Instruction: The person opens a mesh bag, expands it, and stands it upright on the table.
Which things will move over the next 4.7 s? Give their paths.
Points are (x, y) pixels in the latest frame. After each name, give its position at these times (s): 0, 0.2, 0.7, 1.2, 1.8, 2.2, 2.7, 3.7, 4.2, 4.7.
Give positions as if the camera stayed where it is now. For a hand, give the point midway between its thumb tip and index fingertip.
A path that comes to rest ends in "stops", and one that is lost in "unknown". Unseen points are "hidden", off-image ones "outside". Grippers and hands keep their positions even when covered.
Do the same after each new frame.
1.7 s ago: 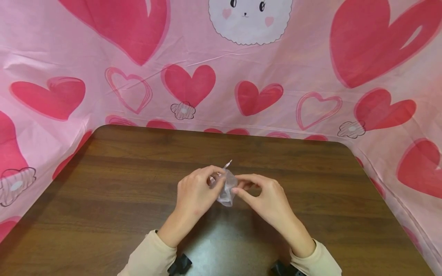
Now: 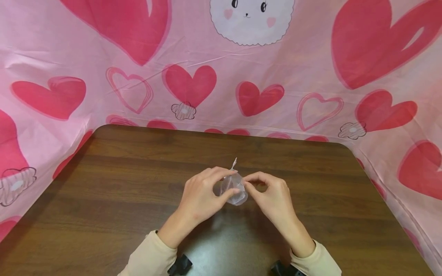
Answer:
small white mesh drawstring bag: (234, 188) (236, 199) (229, 194) (225, 194) (236, 196) (231, 197) (231, 193) (233, 192) (235, 187) (236, 193)
left hand: (238, 184) (236, 188) (225, 181) (225, 180) (235, 191) (229, 184) (224, 181) (228, 185) (226, 189) (233, 190)
right hand: (244, 184) (240, 186) (239, 186) (234, 191) (243, 187) (237, 189) (241, 188) stops

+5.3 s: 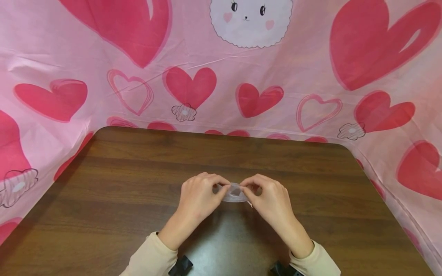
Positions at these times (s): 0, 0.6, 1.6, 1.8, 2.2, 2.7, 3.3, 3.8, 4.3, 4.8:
small white mesh drawstring bag: (234, 193) (233, 187) (233, 183) (233, 183) (234, 194) (233, 187) (232, 193) (234, 189) stops
left hand: (229, 188) (226, 184) (228, 188) (228, 188) (231, 189) (225, 181) (228, 184) (228, 183) (226, 187) (222, 179)

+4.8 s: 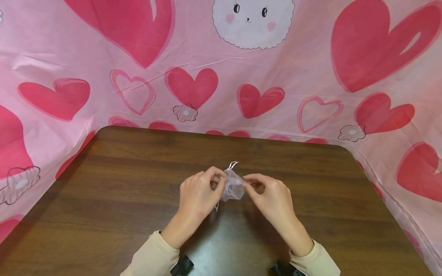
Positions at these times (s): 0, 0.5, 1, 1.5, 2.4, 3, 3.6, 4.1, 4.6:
small white mesh drawstring bag: (232, 186) (236, 185) (234, 195) (230, 193) (238, 194) (233, 196) (234, 189) (239, 190) (234, 195)
left hand: (223, 179) (228, 180) (233, 185) (228, 183) (236, 190) (228, 186) (225, 182) (233, 190) (226, 186)
right hand: (244, 183) (246, 184) (245, 188) (239, 190) (245, 193) (238, 191) (245, 192) (248, 190) (240, 190)

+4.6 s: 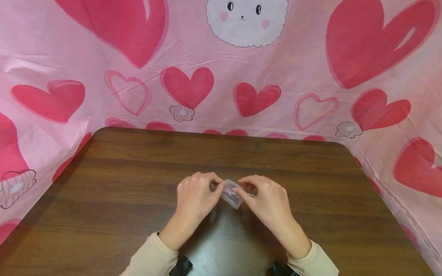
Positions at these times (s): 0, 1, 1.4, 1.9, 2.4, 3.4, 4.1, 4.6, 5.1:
small white mesh drawstring bag: (231, 194) (232, 194) (230, 190) (233, 188) (230, 189) (226, 180) (230, 180) (229, 179) (233, 173)
left hand: (223, 185) (227, 187) (222, 183) (223, 185) (222, 180) (215, 170) (217, 169) (215, 166) (213, 172)
right hand: (237, 189) (240, 186) (239, 185) (244, 184) (239, 183) (235, 192) (238, 192) (238, 193) (250, 178)

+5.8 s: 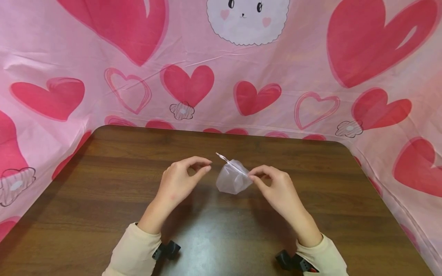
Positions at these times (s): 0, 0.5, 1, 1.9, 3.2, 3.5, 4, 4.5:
small white mesh drawstring bag: (233, 178) (225, 193) (225, 195) (224, 197) (225, 197) stops
left hand: (210, 166) (220, 179) (217, 186) (217, 182) (219, 183) (221, 186) (219, 191) (219, 192)
right hand: (251, 178) (238, 190) (238, 191) (236, 190) (231, 188) (231, 191) (232, 193) (238, 194)

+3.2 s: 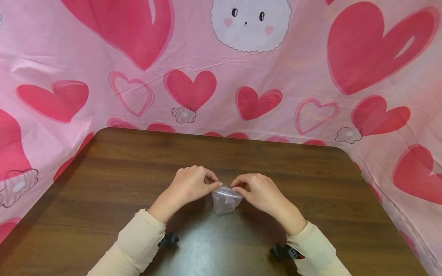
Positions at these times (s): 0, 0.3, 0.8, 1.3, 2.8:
left hand: (220, 186) (222, 190) (220, 194) (220, 195) (222, 188)

